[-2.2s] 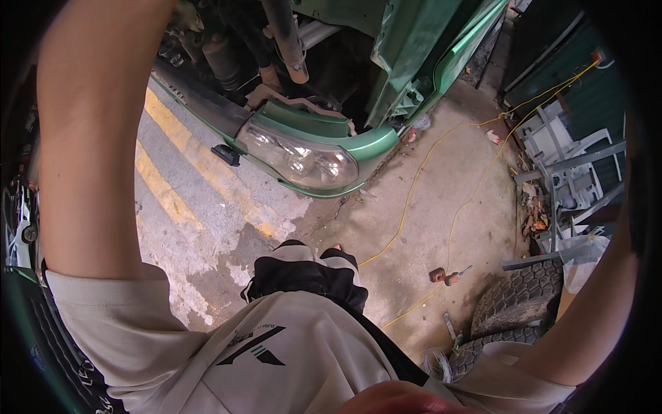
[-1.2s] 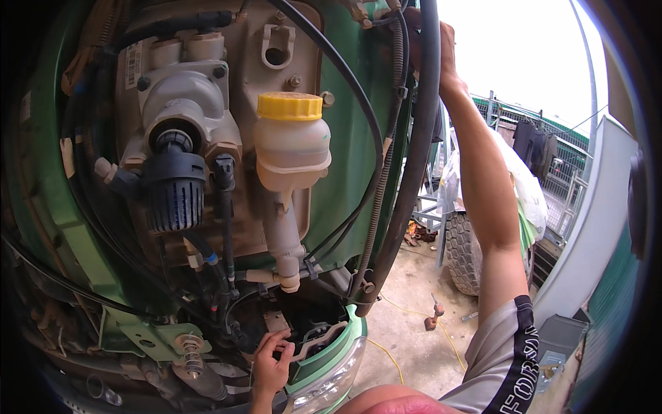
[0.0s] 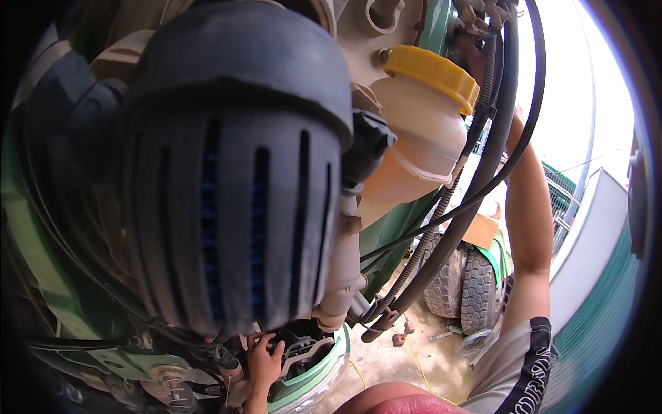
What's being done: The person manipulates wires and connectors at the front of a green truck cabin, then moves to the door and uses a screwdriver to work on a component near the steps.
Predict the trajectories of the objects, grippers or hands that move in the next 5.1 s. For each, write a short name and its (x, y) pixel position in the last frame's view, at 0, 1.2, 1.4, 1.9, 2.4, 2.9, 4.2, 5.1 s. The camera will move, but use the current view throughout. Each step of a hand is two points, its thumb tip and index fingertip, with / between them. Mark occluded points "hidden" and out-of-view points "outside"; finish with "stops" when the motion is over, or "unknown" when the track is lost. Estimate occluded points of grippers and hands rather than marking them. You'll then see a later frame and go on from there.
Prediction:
left hand: (283, 345)/(275, 337) (281, 344)/(272, 337) (281, 344)/(272, 337) (285, 345)/(273, 337) (280, 342)/(270, 338) (282, 338)/(273, 335) (270, 336)/(261, 336) (266, 334)/(259, 335)
right hand: (456, 33)/(455, 30) (462, 33)/(460, 26) (465, 31)/(462, 24) (469, 34)/(467, 25) (463, 45)/(470, 42) (466, 46)/(465, 50) (454, 40)/(451, 36) (507, 43)/(505, 34)

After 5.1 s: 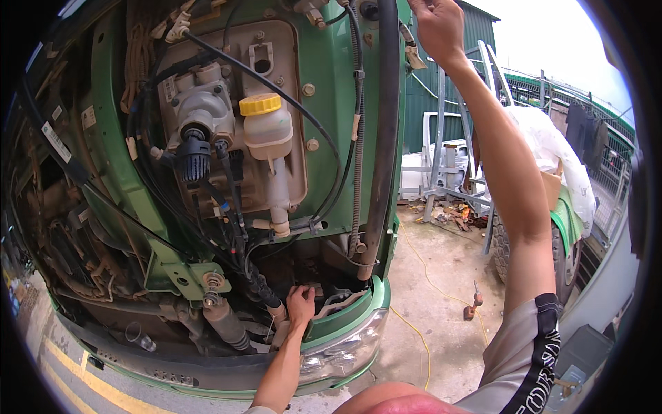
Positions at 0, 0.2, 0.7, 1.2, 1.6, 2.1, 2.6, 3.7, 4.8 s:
left hand: (313, 288)/(309, 290) (304, 289)/(300, 291) (275, 335)/(272, 333) (416, 365)/(411, 368) (445, 393)/(441, 397) (470, 389)/(466, 395) (445, 320)/(440, 326) (475, 303)/(473, 309) (568, 193)/(576, 190)
right hand: outside (465, 94)/(467, 88) (434, 349)/(434, 349) (451, 341)/(452, 342) (463, 327)/(463, 328) (449, 342)/(450, 344) (442, 289)/(441, 292) (477, 274)/(474, 276) (474, 281)/(474, 283)

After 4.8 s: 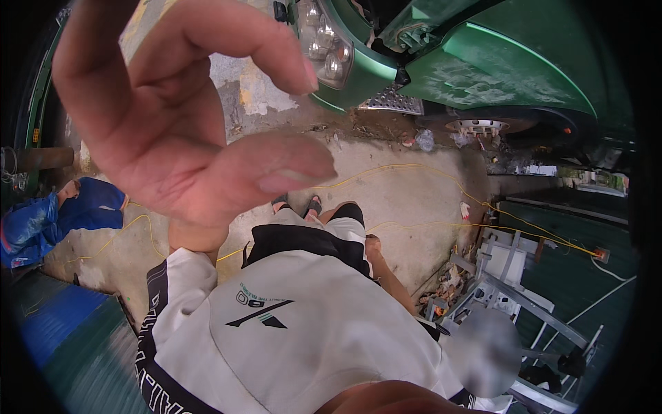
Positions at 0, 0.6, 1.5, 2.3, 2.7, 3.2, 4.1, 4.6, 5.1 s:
green truck cab door: (512, 60) (512, 60) (512, 60) (512, 60) (512, 60) (512, 60) (557, 20) hidden (609, 293)
right hand: (359, 239)/(357, 238) (337, 196)/(337, 196) (328, 262)/(323, 262) (406, 259)/(404, 258) (418, 236)/(416, 234) (470, 246)/(467, 244) (504, 199)/(501, 199) (491, 186)/(489, 186) (491, 187)/(489, 187)

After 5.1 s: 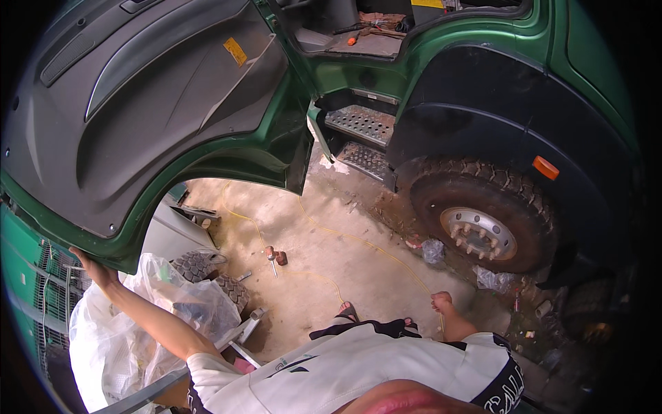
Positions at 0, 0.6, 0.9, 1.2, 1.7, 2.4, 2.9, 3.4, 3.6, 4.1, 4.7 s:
green truck cab door: (160, 109) (162, 106) (198, 133) stops
left hand: (73, 249)/(79, 231) (97, 221)/(100, 218) (127, 219)/(121, 229) (275, 244)/(278, 235) (213, 225)/(194, 204) (271, 170)/(253, 147) (275, 161)/(263, 143) (264, 128)/(242, 100) (259, 131)/(234, 104) (215, 123)/(180, 116) (312, 287)/(310, 289)
right hand: (430, 295)/(431, 298) (391, 294)/(391, 297) (394, 297)/(394, 300) (369, 292)/(371, 294) (371, 289)/(372, 292) (401, 276)/(404, 279) (394, 263)/(396, 266) (395, 266)/(398, 269) (396, 274)/(399, 276) (396, 259)/(399, 261) (359, 197)/(363, 198)

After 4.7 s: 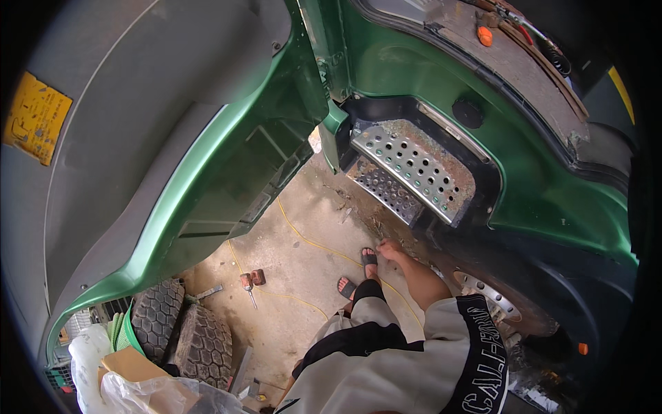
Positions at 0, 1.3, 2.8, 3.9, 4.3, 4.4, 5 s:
left hand: (312, 358)/(308, 354) (288, 339)/(283, 343) (381, 381)/(383, 383) (292, 408)/(295, 409) outside/(290, 413) outside (290, 407)/(289, 406)
right hand: (376, 248)/(379, 246) (368, 201)/(371, 195) (385, 376)/(386, 372) (291, 413)/(293, 407) outside outside (291, 412)/(297, 406)

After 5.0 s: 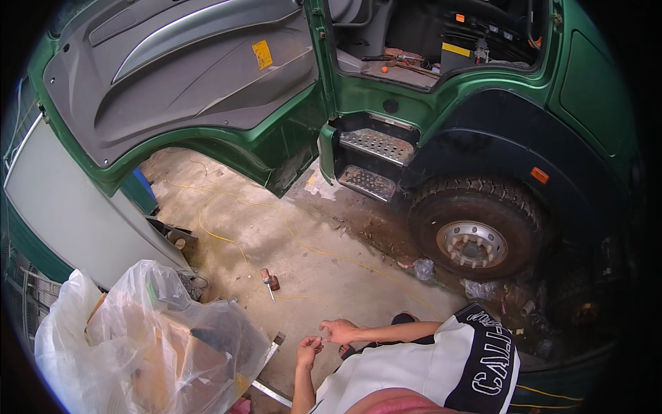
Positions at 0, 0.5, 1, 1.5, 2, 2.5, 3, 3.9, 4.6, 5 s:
orange-handled screwdriver: (386, 68) (386, 68) (386, 68) (386, 68) (386, 68) (386, 68) (386, 68) (386, 68) (385, 65) (375, 89)
left hand: (322, 337)/(321, 339) (335, 335)/(335, 336) (374, 307)/(375, 309) (406, 270)/(402, 275) (378, 272)/(382, 277) (366, 217)/(364, 223) (337, 235)/(340, 239) (393, 92)/(389, 93) (387, 67)/(379, 68) (359, 93)/(367, 97)
right hand: (324, 337)/(329, 330) (337, 344)/(344, 343) (369, 315)/(381, 313) (401, 281)/(407, 279) (406, 277)/(411, 279) (397, 204)/(400, 204) (464, 119)/(468, 116) (476, 129)/(486, 124) (480, 134)/(487, 131) (478, 131)/(483, 125)

